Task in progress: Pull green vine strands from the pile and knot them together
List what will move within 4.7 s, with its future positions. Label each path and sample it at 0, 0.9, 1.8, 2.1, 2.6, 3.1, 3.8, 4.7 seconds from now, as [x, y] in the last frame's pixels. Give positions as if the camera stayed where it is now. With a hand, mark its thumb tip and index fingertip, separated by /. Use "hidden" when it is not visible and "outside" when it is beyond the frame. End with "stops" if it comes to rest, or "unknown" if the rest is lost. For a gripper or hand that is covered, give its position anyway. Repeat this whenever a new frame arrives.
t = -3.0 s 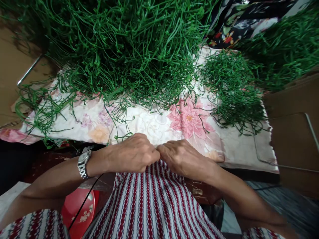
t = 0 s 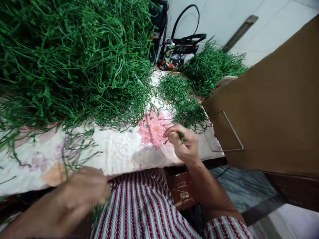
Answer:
small bunch of green vine strands: hidden [126, 145] [124, 157] [122, 162] [112, 165] [114, 160] [119, 153] [125, 197]
right hand: [160, 141]/[153, 148] [127, 139]/[129, 140] [122, 154]/[124, 155] [124, 152]/[126, 159] [122, 160]/[126, 165] [115, 158]/[111, 156] [119, 154]/[120, 154] [129, 184]/[131, 186]

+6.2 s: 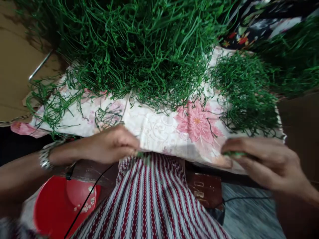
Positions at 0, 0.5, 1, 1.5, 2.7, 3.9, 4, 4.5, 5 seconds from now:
small bunch of green vine strands: [142, 156] [157, 128] [159, 131] [160, 133] [167, 141] [165, 126] [165, 126] [160, 124] [151, 113]
left hand: [143, 152]/[133, 160] [159, 127]/[158, 130] [161, 126]/[158, 127] [161, 128]/[160, 130] [160, 141]/[156, 146] [163, 129]/[153, 133] [163, 129]/[153, 133] [164, 124]/[158, 127] [163, 113]/[156, 120]
right hand: [217, 144]/[211, 146] [197, 118]/[197, 102] [159, 142]/[154, 117] [163, 138]/[162, 140] [164, 144]/[169, 145] [171, 129]/[165, 128] [168, 129]/[160, 126] [162, 137]/[162, 144] [197, 129]/[190, 130]

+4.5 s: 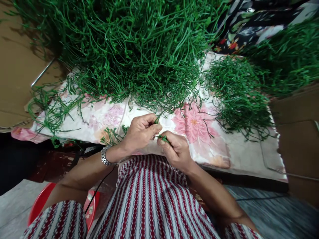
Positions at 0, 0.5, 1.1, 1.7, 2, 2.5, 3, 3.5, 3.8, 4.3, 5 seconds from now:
small bunch of green vine strands: [159, 126] [149, 116] [167, 118] [154, 120] [156, 124] [162, 128] [159, 128] [162, 130] [162, 131] [163, 134] [162, 140]
left hand: [162, 125]/[156, 129] [161, 115]/[155, 122] [180, 109]/[177, 119] [153, 122]/[157, 124] [159, 124]/[160, 122] [165, 130]/[166, 128] [159, 128]/[158, 128] [163, 131]/[166, 129] [161, 131]/[167, 132] [163, 138]/[165, 136] [163, 140]/[161, 144]
right hand: [160, 139]/[161, 146] [193, 130]/[187, 131] [165, 130]/[161, 116] [168, 125]/[170, 102] [163, 129]/[160, 119] [165, 130]/[158, 120] [162, 134]/[159, 123] [163, 132]/[156, 125] [164, 131]/[157, 131] [163, 138]/[158, 136] [163, 145]/[164, 154]

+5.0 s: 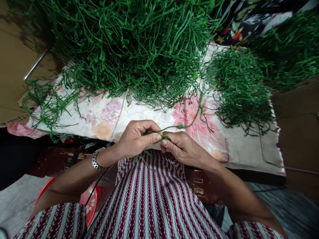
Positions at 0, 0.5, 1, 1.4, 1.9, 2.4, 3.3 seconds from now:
small bunch of green vine strands: [160, 134] [160, 133] [150, 132] [159, 132] [154, 138] [156, 145] [149, 133]
left hand: [161, 134]/[160, 137] [158, 135]/[158, 139] [155, 130]/[153, 134] [164, 129]/[165, 130] [160, 123]/[158, 123] [162, 125]/[156, 128] [158, 129]/[155, 129]
right hand: [161, 139]/[163, 148] [163, 137]/[161, 139] [173, 140]/[170, 143] [156, 135]/[160, 134] [159, 132]/[158, 140] [164, 141]/[162, 148] [172, 139]/[173, 146]

